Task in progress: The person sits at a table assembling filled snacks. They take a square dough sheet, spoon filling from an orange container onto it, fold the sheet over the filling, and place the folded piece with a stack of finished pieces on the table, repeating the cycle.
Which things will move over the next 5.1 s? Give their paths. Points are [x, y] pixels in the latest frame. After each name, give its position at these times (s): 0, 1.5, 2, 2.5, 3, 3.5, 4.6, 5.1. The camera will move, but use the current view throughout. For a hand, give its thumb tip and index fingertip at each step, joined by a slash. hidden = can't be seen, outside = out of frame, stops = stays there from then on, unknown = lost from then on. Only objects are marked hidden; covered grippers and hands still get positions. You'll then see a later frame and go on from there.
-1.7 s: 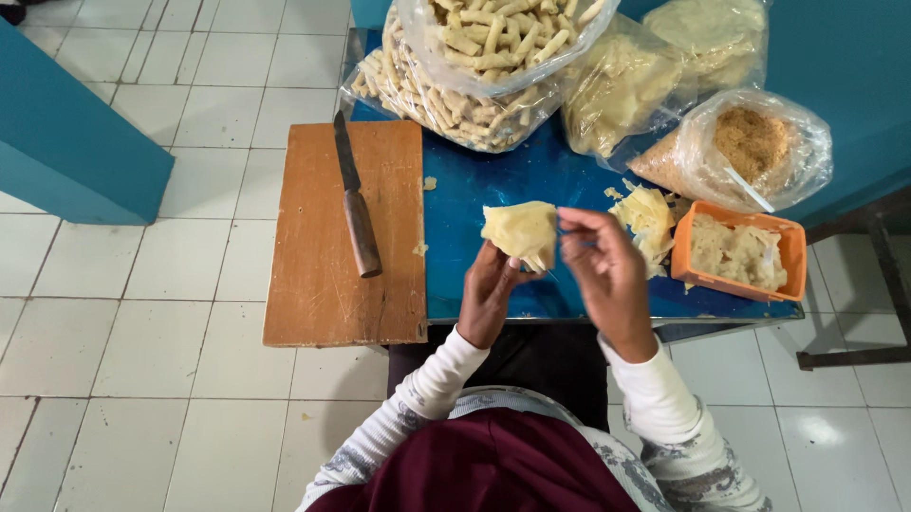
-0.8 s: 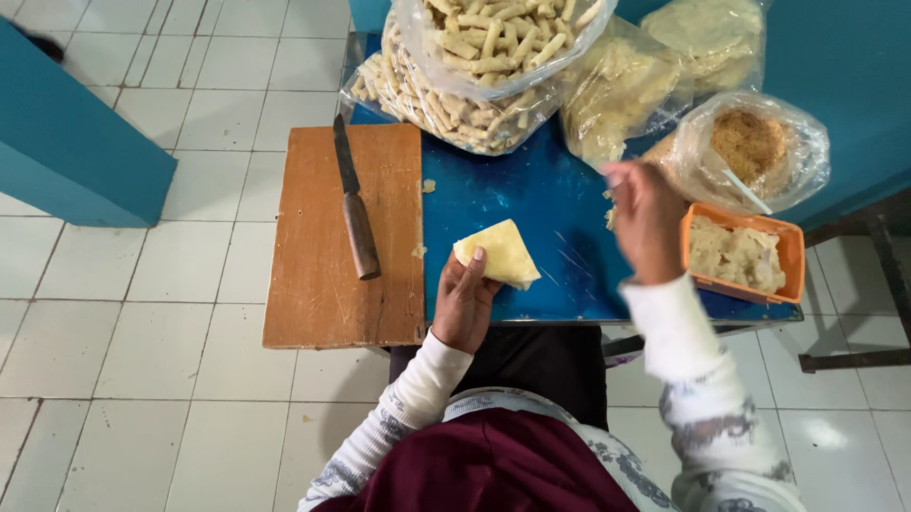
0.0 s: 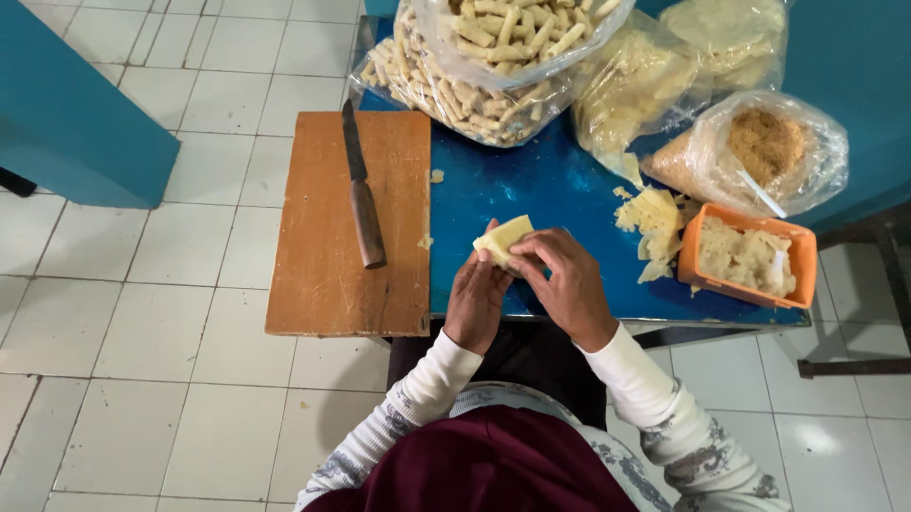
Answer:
stack of yellow dough sheets: [505, 242] [510, 268] stops
thin dough sheet: hidden [525, 256] [548, 176] [548, 198] [548, 198] hidden hidden hidden
thin dough sheet: hidden hidden hidden hidden [526, 252] [547, 197] [551, 205] [551, 205]
left hand: [480, 250]/[498, 223] [515, 267]/[506, 232] [478, 256]/[492, 244] [482, 256]/[498, 235] [490, 260]/[497, 232] [477, 258]/[485, 248] [494, 257]/[496, 248] [517, 260]/[500, 244]
right hand: [511, 259]/[517, 243] [542, 253]/[535, 250] [570, 184]/[563, 185] [529, 257]/[527, 239] [538, 250]/[532, 249] [565, 198]/[563, 193] [530, 253]/[528, 252] [538, 252]/[527, 259]

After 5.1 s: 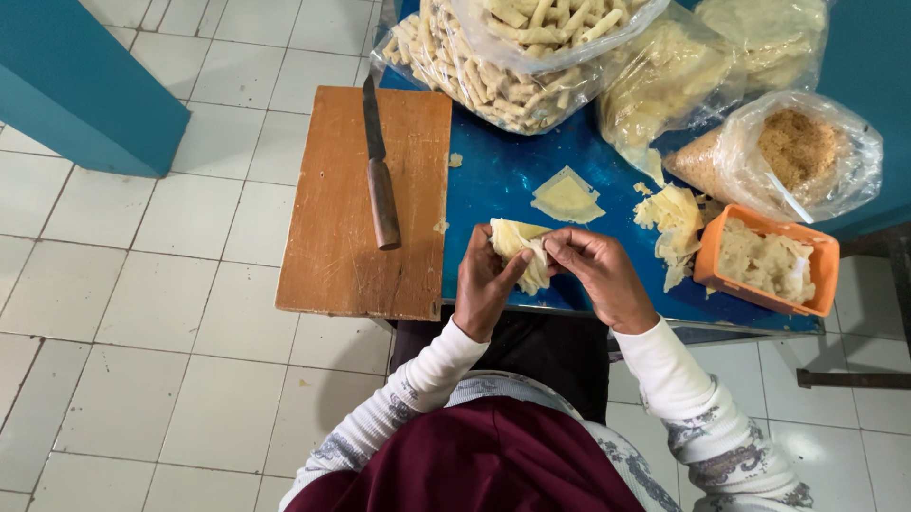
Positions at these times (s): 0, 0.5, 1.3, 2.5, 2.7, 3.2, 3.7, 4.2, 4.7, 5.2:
thin dough sheet: [535, 253] [536, 260] [576, 233] [565, 202] [565, 202] [565, 202] hidden hidden hidden hidden
thin dough sheet: hidden hidden hidden hidden [535, 244] [592, 211] [567, 209] [567, 201] [567, 201] hidden
thin dough sheet: hidden hidden hidden hidden hidden hidden hidden hidden [553, 237] [564, 208]
left hand: [528, 251]/[512, 234] [531, 257]/[515, 238] [508, 246]/[492, 249] [501, 243]/[504, 234] [504, 243]/[507, 233] [504, 249]/[494, 240] [488, 243]/[489, 235] [494, 239]/[501, 234] [516, 251]/[506, 242] [492, 245]/[491, 244]
right hand: [551, 245]/[538, 251] [539, 252]/[537, 252] [599, 217]/[594, 211] [526, 254]/[531, 242] [539, 249]/[538, 248] [611, 196]/[606, 193] [567, 239]/[566, 230] [539, 252]/[543, 236] [570, 231]/[561, 233] [585, 213]/[583, 209]

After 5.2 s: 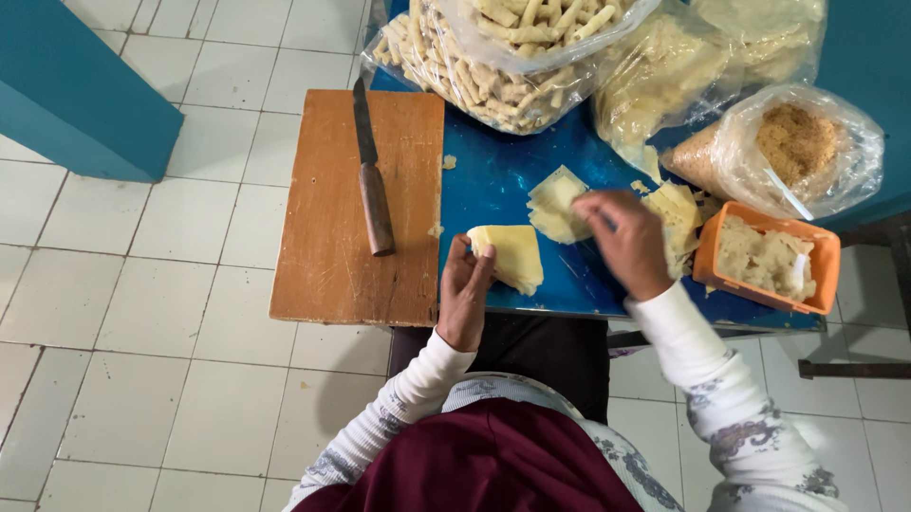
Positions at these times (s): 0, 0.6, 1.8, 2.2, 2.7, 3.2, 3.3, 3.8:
thin dough sheet: hidden hidden hidden [543, 248] [568, 214] stops
left hand: [489, 246]/[488, 244] [486, 244]/[481, 241] [522, 253]/[504, 240] [518, 255]/[502, 244] [498, 250]/[481, 242] [499, 247]/[482, 243] [505, 249]/[489, 244] [511, 253]/[502, 248]
right hand: [582, 211]/[580, 207] [565, 245]/[564, 228] [544, 251]/[540, 247] [557, 245]/[554, 244] [593, 212]/[591, 208] [557, 258]/[556, 243] [553, 261]/[554, 242] [567, 241]/[563, 238]

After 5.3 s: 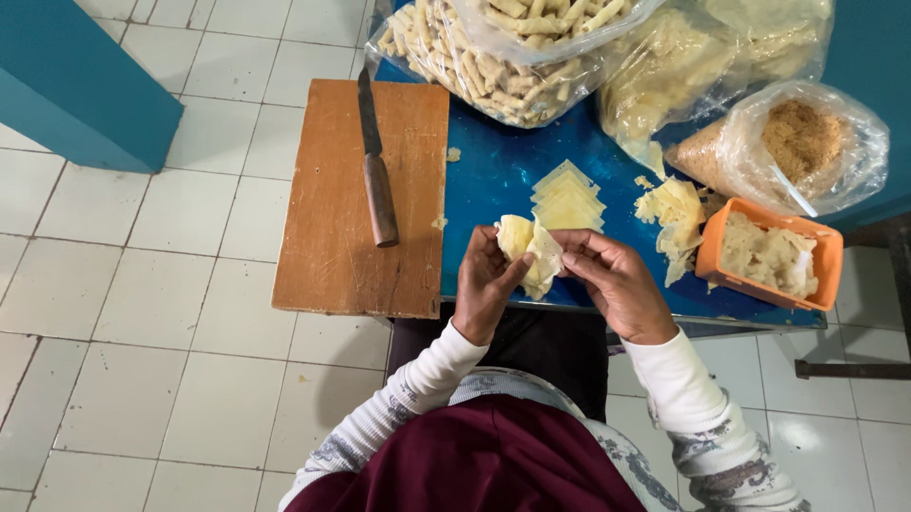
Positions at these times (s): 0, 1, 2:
stack of yellow dough sheets: [520, 247] [501, 251] [495, 247]
thin dough sheet: [544, 257] [605, 224] [573, 197]
left hand: [531, 253]/[510, 237] [491, 245]/[483, 235] [486, 242]/[479, 233]
right hand: [568, 254]/[552, 237] [621, 212]/[606, 209] [593, 217]/[582, 206]

